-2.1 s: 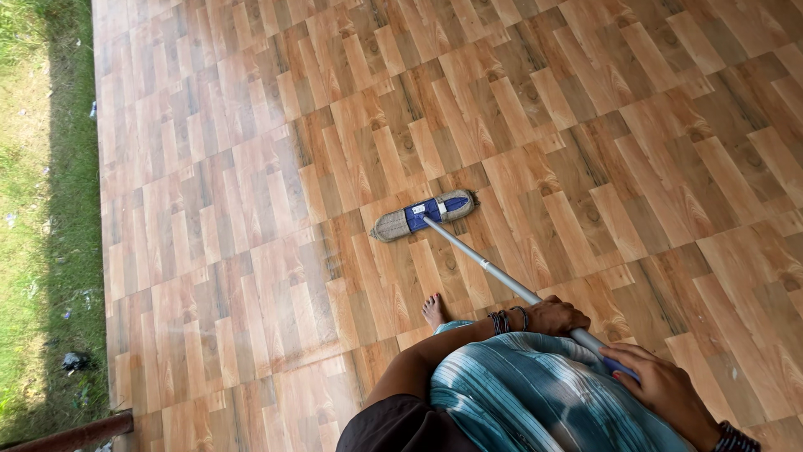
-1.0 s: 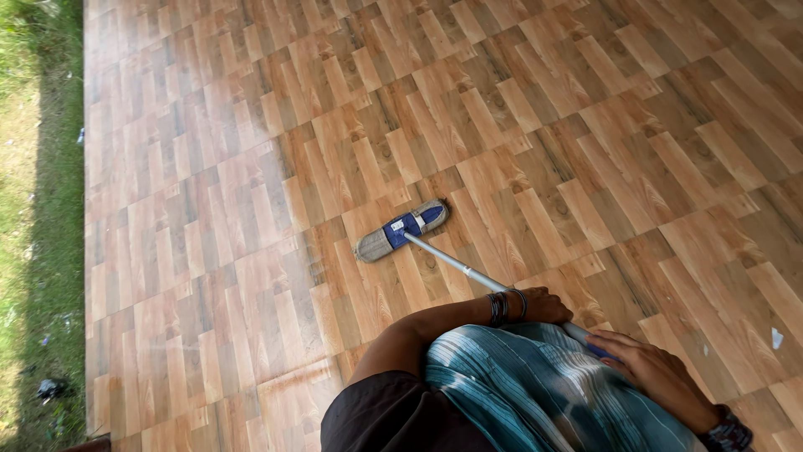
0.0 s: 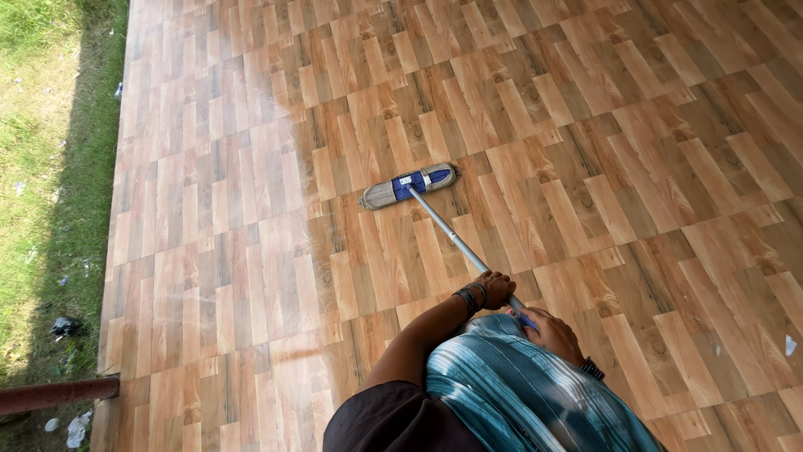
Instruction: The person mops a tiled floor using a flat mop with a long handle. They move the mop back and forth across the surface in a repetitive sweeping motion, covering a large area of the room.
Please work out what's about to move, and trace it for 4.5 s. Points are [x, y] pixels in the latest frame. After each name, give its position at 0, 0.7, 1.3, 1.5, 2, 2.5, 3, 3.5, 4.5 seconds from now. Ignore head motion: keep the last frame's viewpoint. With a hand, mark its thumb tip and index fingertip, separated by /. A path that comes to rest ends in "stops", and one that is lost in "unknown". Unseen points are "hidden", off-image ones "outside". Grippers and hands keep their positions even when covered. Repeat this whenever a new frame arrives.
blue and grey flat mop with long handle: [409, 187] [442, 224] [408, 189] [408, 184] [442, 235] [423, 221] [400, 197] [414, 258] [376, 231]
left hand: [508, 305]/[511, 293] [583, 357]/[583, 355] [497, 312]/[503, 308] [500, 312]/[503, 304] [595, 402]/[598, 388] [547, 364]/[550, 353] [495, 328]/[495, 312] [575, 440]/[580, 419] [472, 354]/[476, 338]
right hand: [524, 329]/[520, 307] [627, 403]/[605, 375] [511, 349]/[505, 330] [510, 349]/[503, 331] [636, 441]/[626, 420] [560, 400]/[559, 377] [502, 357]/[494, 336] outside [480, 392]/[476, 373]

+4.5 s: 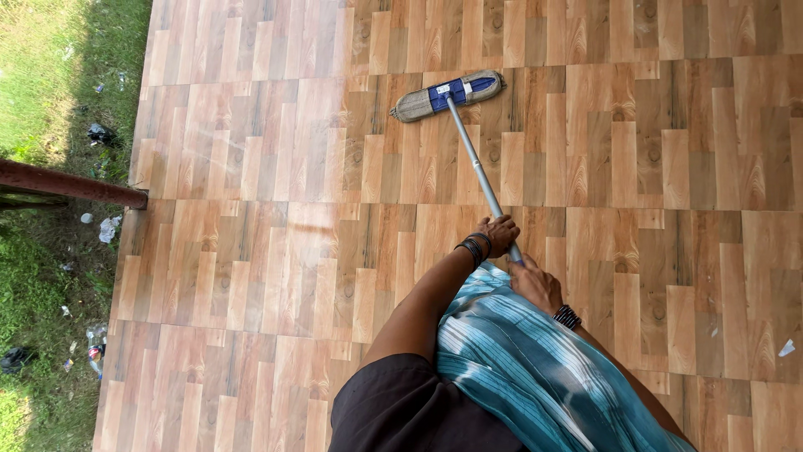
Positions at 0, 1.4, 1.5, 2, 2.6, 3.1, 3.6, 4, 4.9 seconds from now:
blue and grey flat mop with long handle: [448, 95] [461, 135] [453, 121] [424, 78] [464, 145] [464, 140] [410, 107] [402, 111] [431, 167]
left hand: [508, 249]/[515, 236] [573, 296]/[578, 294] [555, 277]/[562, 272] [508, 221]/[513, 214] [607, 294]/[611, 288] [596, 299]/[602, 294] [509, 229]/[513, 219] [508, 240]/[509, 233] [564, 331]/[570, 325]
right hand: [511, 283]/[511, 266] [606, 339]/[589, 315] [580, 316]/[570, 288] [515, 248]/[509, 227] [652, 346]/[643, 308] [629, 340]/[636, 309] [513, 253]/[522, 235] [518, 271]/[522, 245] [593, 375]/[594, 343]

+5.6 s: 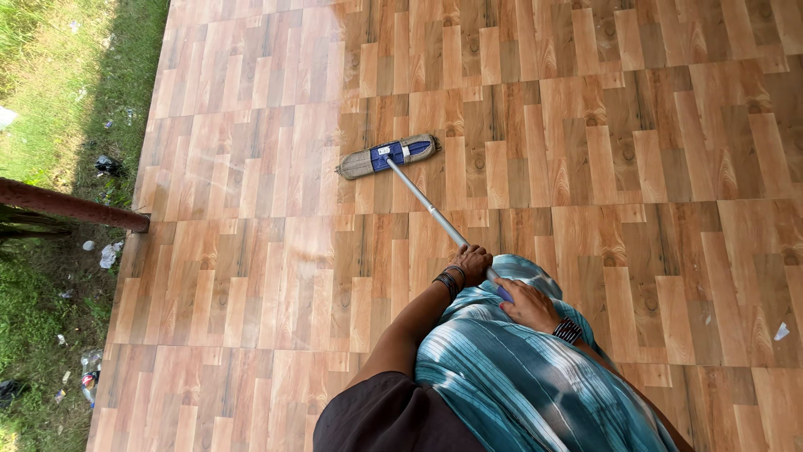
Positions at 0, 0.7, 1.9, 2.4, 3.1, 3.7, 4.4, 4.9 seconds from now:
blue and grey flat mop with long handle: [388, 157] [439, 166] [424, 105] [410, 108] [398, 83] [405, 107] [389, 102] [377, 127]
left hand: [489, 272]/[490, 264] [572, 298]/[577, 301] [458, 236]/[451, 232] [458, 248]/[439, 248] [426, 235]/[421, 233] [429, 250]/[425, 237] [429, 251]/[423, 246] [415, 257]/[416, 257]
right hand: [500, 305]/[496, 276] [611, 359]/[617, 326] [419, 273]/[418, 262] [408, 282]/[402, 277] [395, 267]/[401, 264] [389, 270]/[393, 256] [393, 272]/[395, 266] [398, 286]/[394, 288]

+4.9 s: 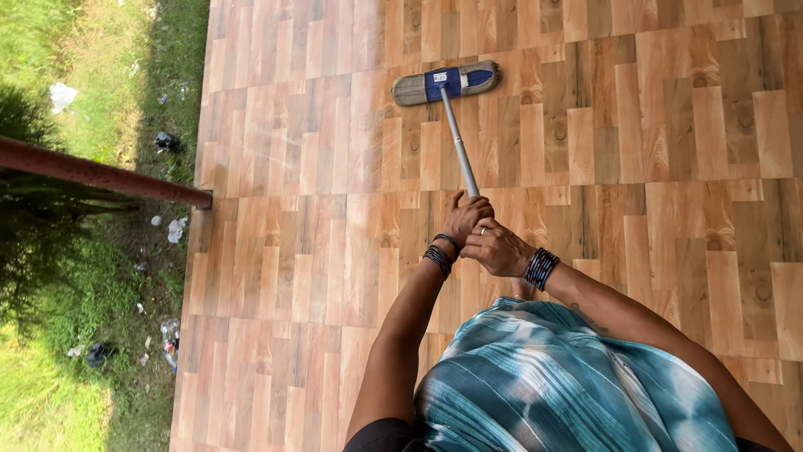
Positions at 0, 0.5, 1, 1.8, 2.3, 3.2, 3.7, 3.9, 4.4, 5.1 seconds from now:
blue and grey flat mop with long handle: [443, 84] [463, 163] [468, 130] [426, 64] [454, 156] [443, 51] [452, 13] [460, 24] [465, 28] outside
left hand: [486, 221]/[486, 221] [550, 306]/[552, 293] [529, 265]/[529, 259] [463, 227]/[465, 206] [491, 289]/[491, 283] [478, 213]/[483, 202] [500, 187]/[500, 181] [498, 178]/[499, 172] [525, 188]/[522, 173] [483, 154]/[479, 148]
right hand: [469, 255]/[464, 256] [522, 358]/[514, 348] [496, 316]/[485, 303] [450, 253]/[439, 218] [458, 345]/[446, 324] [470, 244]/[446, 226] [482, 222]/[457, 202] [483, 206]/[463, 190] [498, 196]/[523, 190] [468, 175]/[480, 169]

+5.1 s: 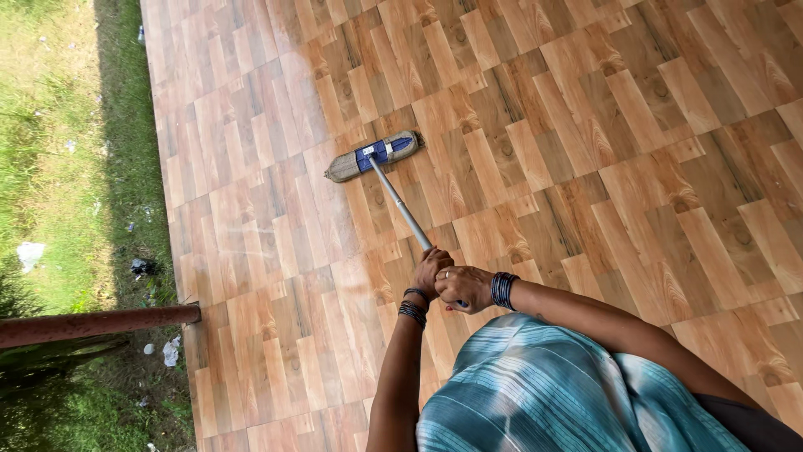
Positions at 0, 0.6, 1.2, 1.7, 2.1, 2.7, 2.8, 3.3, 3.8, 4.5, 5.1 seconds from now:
blue and grey flat mop with long handle: [371, 157] [398, 199] [421, 214] [390, 182] [385, 194] [418, 258] [418, 254] [402, 218] [367, 195] [428, 267] [422, 249]
left hand: [456, 279]/[451, 274] [474, 299]/[468, 290] [530, 336]/[520, 331] [480, 325]/[478, 321] [489, 321]/[486, 318] [557, 352]/[540, 336] [561, 349]/[545, 338] [533, 335]/[529, 326] [480, 315]/[477, 311] [555, 341]/[540, 339] [559, 372]/[546, 364]
right hand: [448, 311]/[457, 303] [462, 347]/[471, 335] [517, 405]/[537, 378] [483, 368]/[487, 354] [494, 372]/[498, 356] [536, 405]/[554, 379] [539, 407]/[559, 384] [518, 399]/[536, 380] [481, 363]/[486, 350] [536, 415]/[552, 390] outside/[565, 423]

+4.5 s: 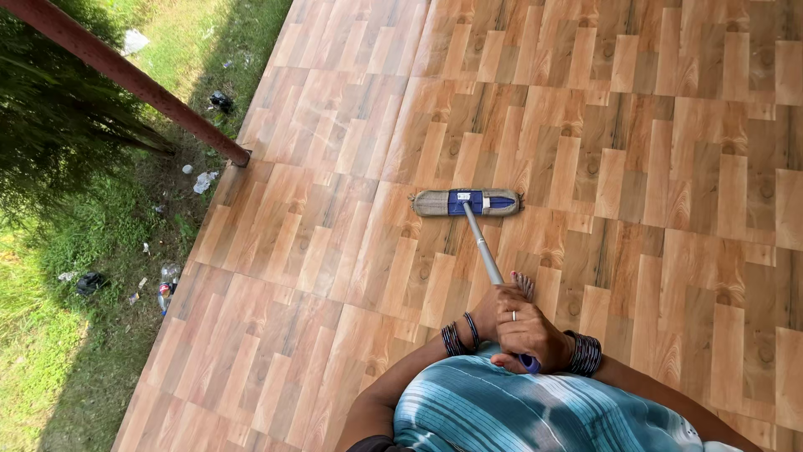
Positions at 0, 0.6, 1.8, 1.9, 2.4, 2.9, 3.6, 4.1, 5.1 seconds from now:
blue and grey flat mop with long handle: [465, 202] [473, 182] [471, 175] [479, 191] [475, 174] [455, 146] [464, 179] [482, 217] [446, 111]
left hand: [531, 328]/[519, 319] [522, 349]/[514, 338] [513, 312]/[511, 300] [518, 325]/[513, 312] [527, 332]/[518, 320] [496, 320]/[493, 313] [519, 320]/[521, 303] [551, 369]/[542, 357] [471, 257]/[470, 253]
right hand: [490, 361]/[515, 352] [486, 391]/[514, 377] [488, 342]/[515, 331] [496, 351]/[520, 336] [497, 357]/[528, 345] [473, 342]/[491, 335] [497, 348]/[515, 345] [531, 393]/[553, 388] [459, 283]/[467, 275]

